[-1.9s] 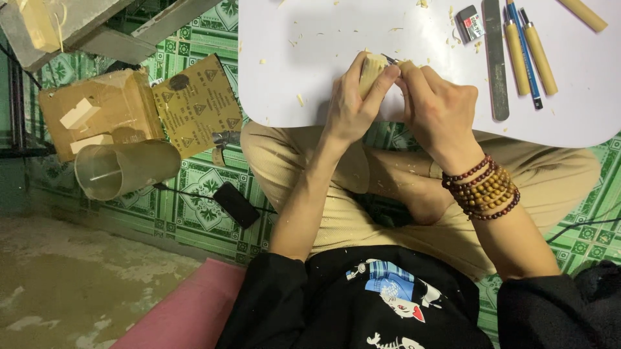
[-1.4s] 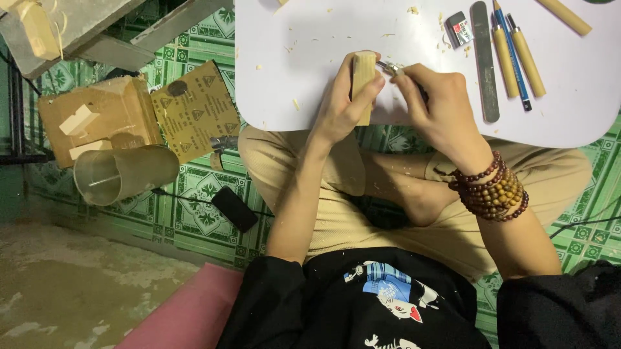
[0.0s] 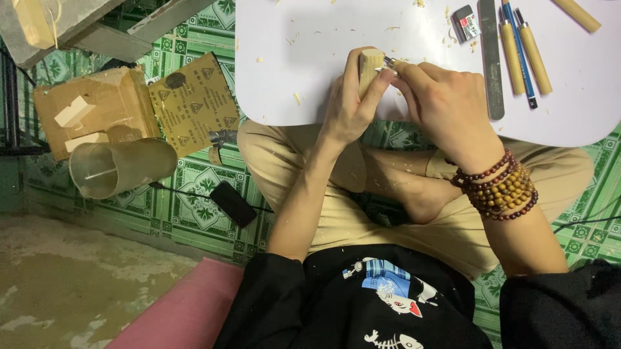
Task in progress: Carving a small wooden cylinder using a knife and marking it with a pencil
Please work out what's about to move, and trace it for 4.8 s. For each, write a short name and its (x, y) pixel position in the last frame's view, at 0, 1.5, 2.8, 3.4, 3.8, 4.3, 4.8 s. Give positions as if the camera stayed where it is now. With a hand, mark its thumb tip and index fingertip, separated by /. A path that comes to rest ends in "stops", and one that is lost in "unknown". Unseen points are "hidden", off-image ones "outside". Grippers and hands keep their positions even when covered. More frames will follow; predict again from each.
pale partly carved wooden block: (370, 74) (360, 78) (413, 54) (413, 54) (413, 53) (380, 76) (343, 70)
dark-handled carving knife: (393, 63) (420, 48) (446, 58) (446, 57) (445, 58) (424, 77) (432, 70)
left hand: (387, 72)/(378, 63) (337, 54)/(371, 39) (328, 52)/(354, 83) (333, 52)/(351, 89) (376, 65)/(378, 61) (382, 71)/(386, 53) (313, 44)/(352, 48)
right hand: (394, 75)/(398, 70) (415, 57)/(406, 56) (427, 76)/(419, 75) (427, 76)/(417, 74) (429, 75)/(418, 76) (402, 92)/(401, 87) (419, 80)/(403, 76)

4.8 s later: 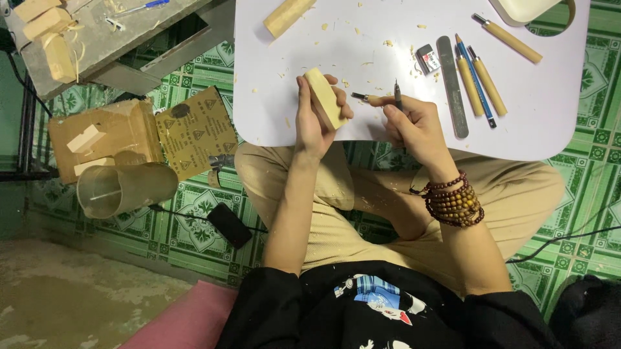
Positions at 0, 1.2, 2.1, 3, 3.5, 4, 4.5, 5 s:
pale partly carved wooden block: (324, 99) (346, 99) (355, 104) (351, 95) (351, 96) (349, 97) (348, 99) (353, 98)
dark-handled carving knife: (398, 97) (393, 94) (381, 94) (370, 99) (367, 99) (367, 100) (370, 99) (373, 100)
left hand: (298, 78)/(332, 80) (358, 96)/(353, 84) (359, 97)/(361, 87) (360, 99)/(356, 81) (364, 99)/(356, 94) (361, 99)/(355, 103) (364, 95)/(353, 105) (367, 98)/(360, 90)
right hand: (388, 105)/(375, 102) (394, 101)/(374, 103) (386, 101)/(369, 90) (374, 104)/(375, 102) stops

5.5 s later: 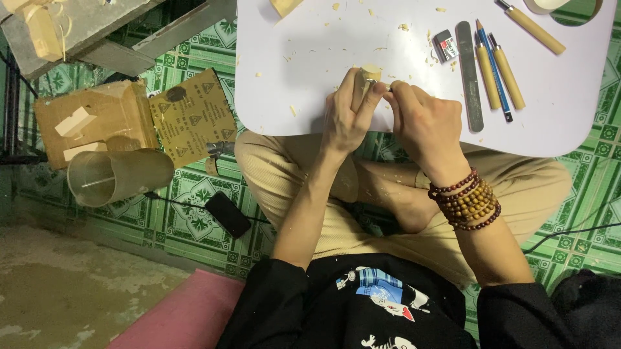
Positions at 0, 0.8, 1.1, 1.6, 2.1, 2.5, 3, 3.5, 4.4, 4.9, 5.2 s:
pale partly carved wooden block: (365, 84) (371, 85) (371, 85) (365, 97) (374, 106) (374, 113) (377, 113) (369, 105) (375, 109) (381, 115) (382, 120)
dark-handled carving knife: (386, 86) (392, 88) (393, 86) (408, 84) (421, 90) (423, 90) (421, 92) (417, 96) (396, 121) (398, 131) (402, 137)
left hand: (381, 85)/(370, 83) (388, 87)/(377, 76) (387, 87)/(378, 78) (380, 101)/(372, 85) (390, 119)/(386, 90) (390, 124)/(388, 98) (384, 126)/(385, 101) (383, 121)/(371, 89) (386, 122)/(377, 90) (387, 131)/(384, 96) (391, 138)/(385, 95)
right hand: (389, 91)/(393, 91) (396, 91)/(399, 92) (395, 91)/(399, 92) (412, 90)/(408, 95) (418, 97)/(413, 101) (420, 96)/(412, 98) (421, 97)/(410, 99) (417, 101)/(408, 100) (400, 129)/(397, 122) (404, 139)/(397, 131) (409, 145)/(401, 139)

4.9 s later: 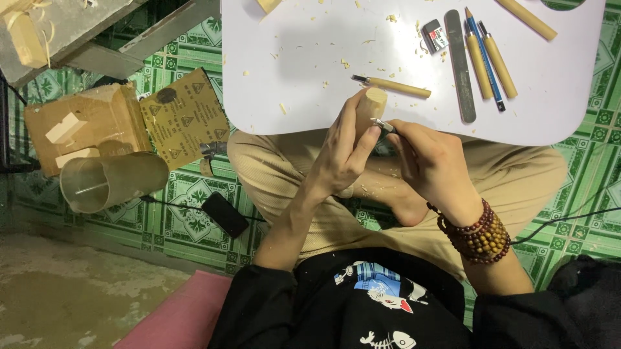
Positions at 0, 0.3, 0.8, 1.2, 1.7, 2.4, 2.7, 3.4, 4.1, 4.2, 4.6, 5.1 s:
dark-handled carving knife: (387, 127) (391, 132) (395, 138) (396, 133) (388, 123) (385, 120) (386, 107) (387, 114) (396, 119) (397, 123) (400, 128) (408, 106)
left hand: (376, 128)/(371, 92) (380, 134)/(372, 91) (383, 142)/(375, 101) (388, 138)/(380, 97) (388, 126)/(374, 101) (381, 119)/(367, 100) (383, 111)/(368, 96) (384, 111)/(364, 86) (384, 118)/(376, 98) (388, 123)/(378, 103) (388, 127)/(376, 116) (385, 127)/(380, 110)
right hand: (394, 134)/(386, 127) (398, 140)/(390, 135) (401, 143)/(393, 134) (405, 140)/(395, 130) (396, 129)/(389, 121) (391, 125)/(388, 118) (392, 117)/(386, 111) (394, 119)/(389, 110) (402, 121)/(395, 114) (404, 124)/(395, 116) (400, 130)/(396, 117) (412, 112)/(403, 101)

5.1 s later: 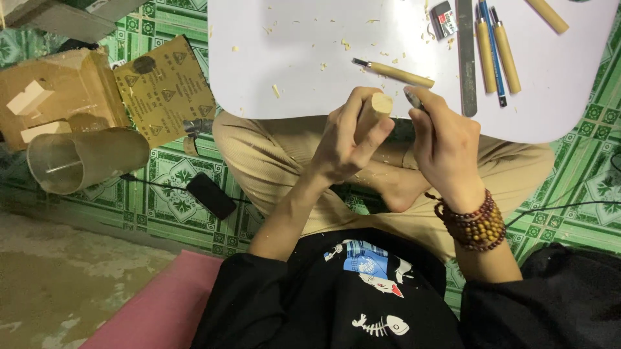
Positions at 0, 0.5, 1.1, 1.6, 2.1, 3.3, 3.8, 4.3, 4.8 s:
pale partly carved wooden block: (375, 113) (376, 135) (375, 142) (370, 129) (368, 128) (369, 128) (371, 126) (377, 123) (388, 111)
dark-handled carving knife: (414, 102) (405, 145) (401, 153) (390, 138) (396, 144) (393, 140) (399, 137) (405, 127) (411, 125)
left hand: (390, 125)/(384, 106) (396, 155)/(392, 116) (397, 172)/(392, 123) (392, 148)/(385, 120) (388, 141)/(381, 125) (393, 144)/(377, 127) (397, 136)/(382, 127) (409, 137)/(388, 116) (416, 128)/(397, 100)
right hand: (418, 109)/(409, 96) (412, 140)/(403, 133) (408, 151)/(400, 142) (402, 139)/(395, 135) (399, 146)/(388, 141) (402, 148)/(392, 146) (406, 146)/(396, 140) (413, 135)/(404, 135) (421, 134)/(411, 129)

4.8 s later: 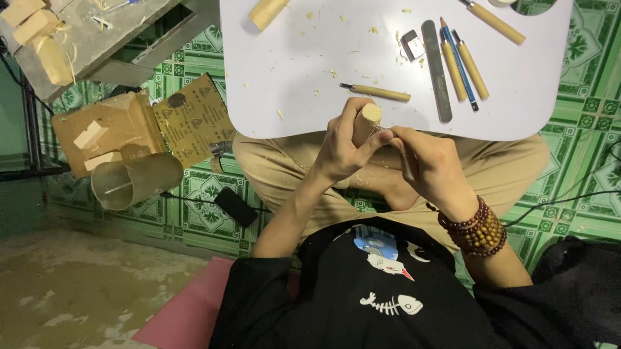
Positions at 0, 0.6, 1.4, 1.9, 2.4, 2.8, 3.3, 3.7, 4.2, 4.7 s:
pale partly carved wooden block: (366, 123) (365, 107) (361, 112) (362, 115) (364, 116) (363, 120) (361, 116) (362, 117) (363, 122) (361, 116)
dark-handled carving knife: (388, 133) (397, 110) (389, 123) (392, 124) (389, 127) (391, 129) (386, 120) (386, 127) (389, 117) (383, 124)
left hand: (388, 135)/(373, 114) (387, 115)/(373, 100) (381, 121)/(370, 105) (383, 119)/(369, 118) (383, 124)/(374, 105) (381, 126)/(370, 113) (383, 126)/(372, 106) (379, 124)/(369, 106) (380, 124)/(374, 116) (376, 125)/(366, 100)
right hand: (396, 139)/(388, 136) (404, 119)/(396, 116) (395, 127)/(388, 125) (396, 128)/(390, 123) (397, 130)/(391, 132) (395, 133)/(389, 129) (395, 128)/(389, 127) (394, 132)/(390, 130) (395, 126)/(389, 124) (391, 129)/(386, 132)

